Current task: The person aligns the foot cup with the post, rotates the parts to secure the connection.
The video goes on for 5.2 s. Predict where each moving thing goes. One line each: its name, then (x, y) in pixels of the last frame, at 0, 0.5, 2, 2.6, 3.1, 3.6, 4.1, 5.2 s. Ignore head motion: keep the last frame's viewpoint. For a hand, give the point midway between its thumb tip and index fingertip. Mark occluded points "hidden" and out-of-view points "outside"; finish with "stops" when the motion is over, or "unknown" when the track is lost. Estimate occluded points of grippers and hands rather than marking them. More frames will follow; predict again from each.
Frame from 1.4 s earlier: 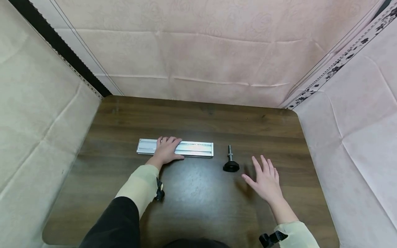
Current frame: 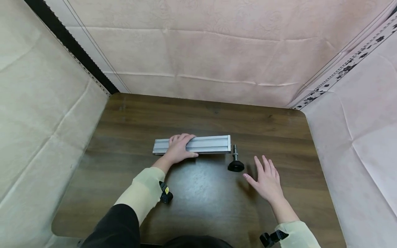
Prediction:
silver aluminum post: (192, 145) (199, 144) (212, 138) (216, 138) (214, 137) (215, 137) (215, 139) (211, 158)
left hand: (195, 145) (200, 144) (205, 145) (209, 146) (207, 146) (208, 147) (210, 149) (208, 163)
right hand: (249, 166) (248, 166) (226, 146) (219, 142) (214, 141) (215, 137) (216, 135) (210, 151)

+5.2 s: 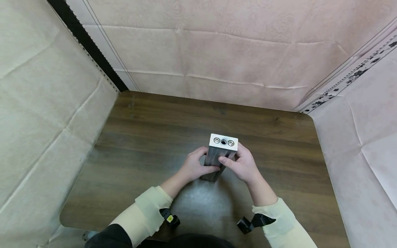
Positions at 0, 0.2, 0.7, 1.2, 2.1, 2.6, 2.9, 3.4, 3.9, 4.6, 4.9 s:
right hand: (218, 150) (217, 154) (217, 154) (217, 154) (233, 153) (244, 154) (248, 157) (248, 163) (246, 165) (241, 163) (239, 163)

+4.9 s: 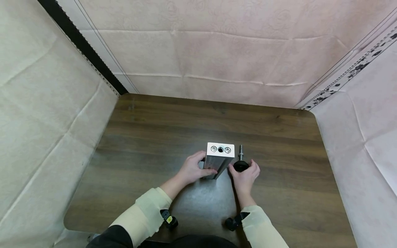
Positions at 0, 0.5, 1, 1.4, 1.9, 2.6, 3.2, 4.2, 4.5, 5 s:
black foot cup with threaded stem: (241, 163) (244, 164) (258, 168) (265, 159) (267, 150) (255, 142) (246, 136) (229, 134) (222, 136) (211, 139)
right hand: (240, 162) (244, 165) (257, 167) (264, 158) (268, 145) (255, 135) (249, 129) (240, 122) (235, 125) (226, 129)

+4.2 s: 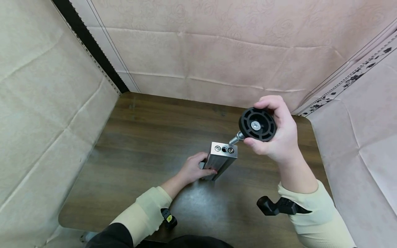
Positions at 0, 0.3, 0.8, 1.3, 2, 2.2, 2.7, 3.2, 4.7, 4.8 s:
black foot cup with threaded stem: (255, 126) (252, 128) (242, 130) (240, 130) (239, 131) (237, 133) (237, 130) (237, 130) (233, 131) (233, 131)
right hand: (248, 122) (244, 124) (235, 128) (233, 128) (232, 129) (229, 132) (229, 130) (228, 128) (232, 126) (234, 126)

